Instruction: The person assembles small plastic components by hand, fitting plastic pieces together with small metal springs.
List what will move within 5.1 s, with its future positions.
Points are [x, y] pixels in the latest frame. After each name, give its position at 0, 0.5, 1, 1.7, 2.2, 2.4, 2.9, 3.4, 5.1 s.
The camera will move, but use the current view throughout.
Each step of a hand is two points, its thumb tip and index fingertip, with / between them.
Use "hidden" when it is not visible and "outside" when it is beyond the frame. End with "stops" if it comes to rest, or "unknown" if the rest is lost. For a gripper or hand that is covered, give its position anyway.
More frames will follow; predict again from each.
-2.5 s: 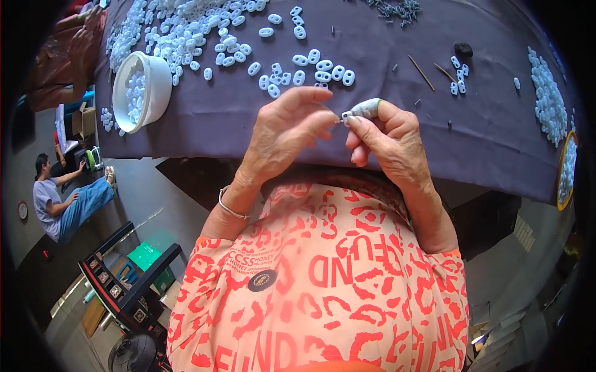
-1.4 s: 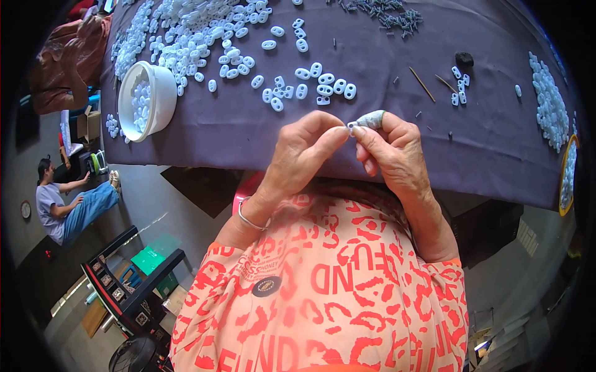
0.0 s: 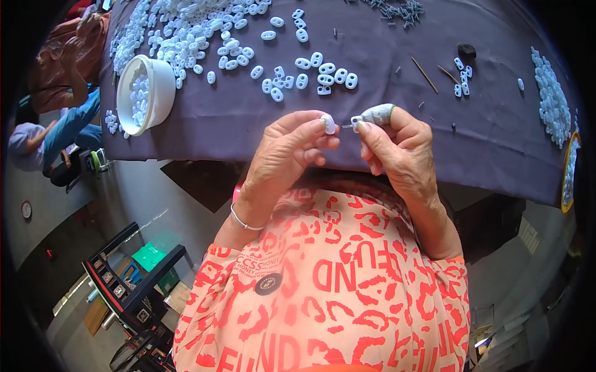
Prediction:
small white plastic plunger with metal spring: [357, 123] [355, 125] [354, 124] [352, 128] stops
white oval two-hole plastic shell: [328, 124] [335, 130] [335, 131] [336, 133] [335, 134] [335, 134] [334, 134] hidden [340, 131]
left hand: [315, 120]/[324, 117] [324, 127]/[331, 123] stops

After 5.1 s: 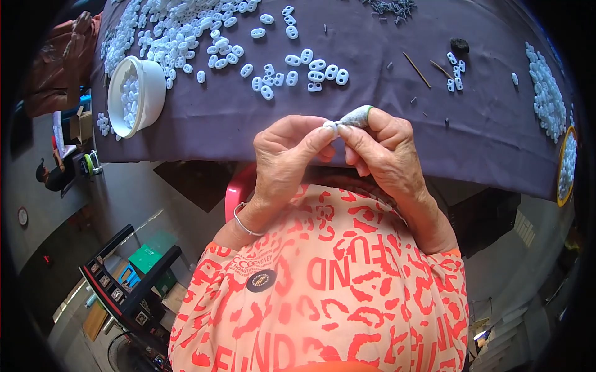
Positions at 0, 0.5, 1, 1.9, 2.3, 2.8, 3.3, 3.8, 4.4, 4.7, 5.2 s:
left hand: [326, 130]/[328, 124] [317, 121]/[322, 118] [313, 126]/[321, 122] [321, 134]/[325, 132] [320, 129]/[324, 129] [319, 124]/[322, 124] [320, 123]/[325, 124] [314, 120]/[321, 120] [328, 128]/[330, 127] [319, 124]/[323, 123] [323, 126]/[330, 128]
right hand: [344, 128]/[340, 135] [337, 125]/[334, 114] [335, 140]/[348, 130] unknown

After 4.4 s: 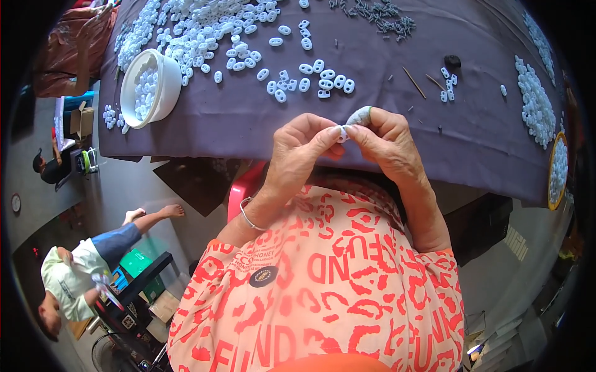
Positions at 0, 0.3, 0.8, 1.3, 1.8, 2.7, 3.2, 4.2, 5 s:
small white plastic plunger with metal spring: [345, 132] [341, 129] [346, 132] [343, 135] [342, 132] [340, 127] [350, 119] [347, 116] [352, 108]
white oval two-hole plastic shell: [341, 135] [337, 130] [342, 135] [340, 137] [340, 134] [337, 130] [328, 127] hidden hidden
left hand: [337, 130]/[338, 131] [328, 127]/[331, 127] [332, 129]/[337, 131] [329, 132]/[334, 134] [328, 130]/[334, 132] [331, 124]/[334, 127] [325, 115]/[331, 118] [341, 118]/[340, 122] [342, 112]/[345, 115]
right hand: [349, 127]/[349, 131] [345, 137]/[348, 131] [344, 144]/[359, 140] [343, 144]/[353, 144] [340, 142]/[351, 143] [345, 125]/[345, 130] [354, 116]/[351, 126] [351, 120]/[348, 123] [353, 114]/[352, 118]

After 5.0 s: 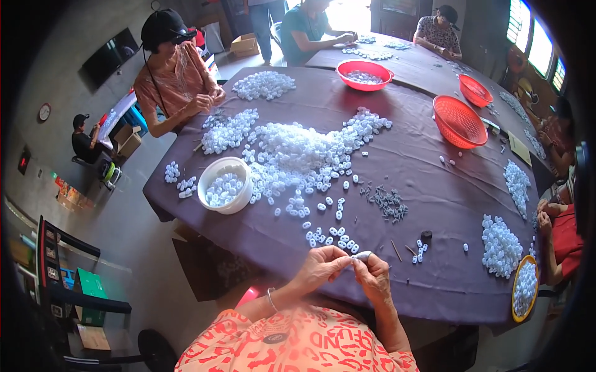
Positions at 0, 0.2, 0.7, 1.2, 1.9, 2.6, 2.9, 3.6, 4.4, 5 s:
small white plastic plunger with metal spring: [353, 259] [355, 256] [353, 251] [354, 256] [351, 260] [349, 263] [347, 264] [343, 262] [340, 264] [338, 265]
white oval two-hole plastic shell: hidden hidden hidden hidden [339, 260] [326, 261] [330, 260] [333, 262] stops
left hand: [347, 259]/[348, 262] [348, 257]/[348, 261] [337, 248]/[340, 254] [324, 256]/[328, 252] [335, 259]/[337, 255] [326, 262]/[326, 257] [328, 257]/[331, 256] [328, 258]/[332, 259] stops

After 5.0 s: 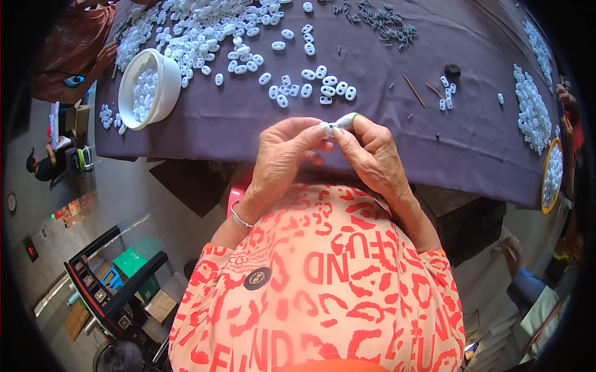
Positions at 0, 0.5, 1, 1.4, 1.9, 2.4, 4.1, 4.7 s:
right hand: [336, 131]/[335, 136] [338, 131]/[338, 134] [336, 133]/[335, 134] [337, 130]/[335, 133] [328, 140]/[338, 122] [333, 145]/[348, 142] [328, 139]/[340, 138] [338, 126]/[337, 132]

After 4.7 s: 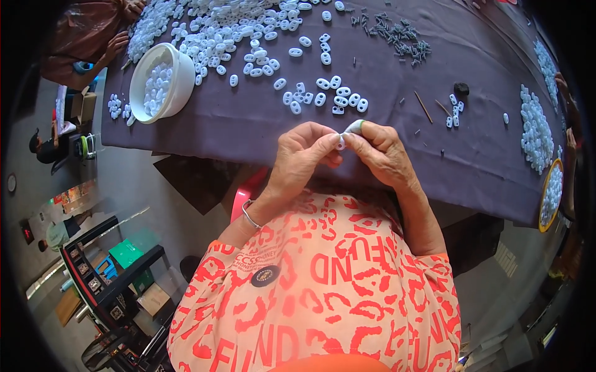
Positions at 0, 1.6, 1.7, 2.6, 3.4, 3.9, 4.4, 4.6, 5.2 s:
small white plastic plunger with metal spring: [343, 139] [361, 128] [361, 128] [358, 127] [360, 127] [361, 127] [358, 126] [360, 125] [346, 135]
white oval two-hole plastic shell: [340, 142] [333, 121] stops
white oval two-hole plastic shell: [295, 108] [295, 108] [295, 108] [295, 108] [304, 107] [303, 119] [313, 119] [321, 127] [324, 138]
left hand: [333, 135]/[337, 137] [296, 108]/[284, 103] [295, 106]/[283, 100] [283, 105]/[282, 96] [302, 112]/[298, 101] [298, 118]/[298, 114] [302, 112]/[307, 110] [312, 123]/[318, 117] [317, 137]/[317, 130]
right hand: [348, 136]/[347, 142] [361, 132]/[358, 138] [362, 131]/[359, 137] [361, 129]/[357, 135] [363, 130]/[359, 136] [364, 130]/[359, 135] [361, 129]/[357, 135] [364, 129]/[359, 135] [351, 139]/[346, 144]

